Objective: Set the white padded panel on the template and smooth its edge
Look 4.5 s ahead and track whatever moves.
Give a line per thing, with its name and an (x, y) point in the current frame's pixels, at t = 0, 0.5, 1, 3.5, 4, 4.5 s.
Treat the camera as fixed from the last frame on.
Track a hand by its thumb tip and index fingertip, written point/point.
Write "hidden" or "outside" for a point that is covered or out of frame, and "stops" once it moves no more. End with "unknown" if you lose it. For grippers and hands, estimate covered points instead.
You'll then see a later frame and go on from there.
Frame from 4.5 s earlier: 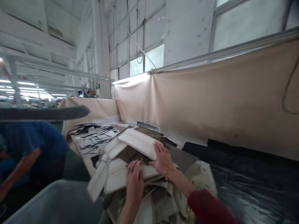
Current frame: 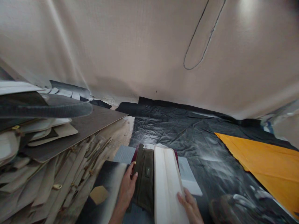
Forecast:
white padded panel with olive zippered section: (163, 184) (157, 182) (157, 184) (155, 194) (166, 197) (167, 194)
black template sheet with tan patch: (104, 196) (104, 196) (104, 196) outside (121, 202) (136, 195)
left hand: (136, 172)/(134, 163) (131, 172)/(130, 164) (132, 174)/(129, 167) outside (91, 193)/(92, 171) (128, 174)/(128, 159)

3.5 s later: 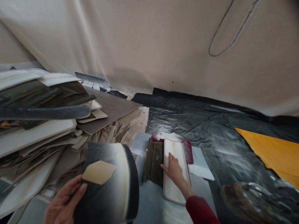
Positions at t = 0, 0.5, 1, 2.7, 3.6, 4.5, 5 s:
white padded panel with olive zippered section: (172, 169) (181, 172) (181, 171) hidden (180, 167) stops
black template sheet with tan patch: (108, 184) (151, 165) (155, 168) (159, 156) (156, 162) (155, 167) (154, 168)
left hand: (87, 183)/(83, 176) (134, 153)/(129, 141) (149, 151)/(148, 140) (153, 146)/(149, 133) (150, 152)/(149, 139) (152, 156)/(152, 146) (150, 158)/(149, 149)
right hand: (166, 163)/(171, 153) (181, 167)/(176, 152) (182, 166)/(178, 155) unknown

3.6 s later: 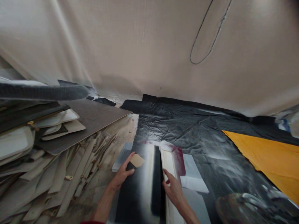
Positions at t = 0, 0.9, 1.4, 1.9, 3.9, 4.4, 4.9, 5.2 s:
black template sheet with tan patch: (142, 182) (141, 188) (140, 189) (140, 189) (142, 185) (143, 186) (141, 191) (143, 189)
left hand: (133, 170)/(133, 153) (137, 174)/(138, 160) (135, 176)/(135, 164) (136, 176)/(131, 163) unknown
right hand: (165, 181)/(164, 169) (159, 181)/(161, 171) (165, 201)/(165, 186) outside outside outside/(130, 200) (154, 223)/(152, 203) outside/(167, 219)

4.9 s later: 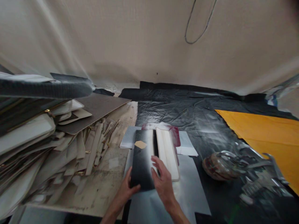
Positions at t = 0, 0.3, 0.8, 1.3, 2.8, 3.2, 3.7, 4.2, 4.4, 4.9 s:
left hand: (141, 183)/(132, 166) (140, 180)/(131, 167) (132, 177)/(137, 175) (147, 183)/(152, 194) (150, 191)/(151, 195) unknown
right hand: (154, 170)/(152, 159) (168, 179)/(164, 170) (170, 180)/(167, 173) (169, 182)/(166, 173) (164, 179)/(157, 171) (163, 172)/(156, 173) (160, 169)/(153, 163) (162, 170)/(156, 166) (164, 173)/(158, 170) (170, 181)/(162, 181)

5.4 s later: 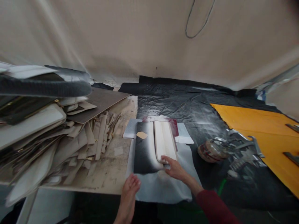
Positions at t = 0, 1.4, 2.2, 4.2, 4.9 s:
left hand: (140, 180)/(135, 173) (155, 171)/(152, 174) unknown
right hand: (169, 169)/(162, 158) (167, 194)/(159, 180) (166, 193)/(160, 179) (167, 195)/(160, 177) (166, 190)/(160, 176)

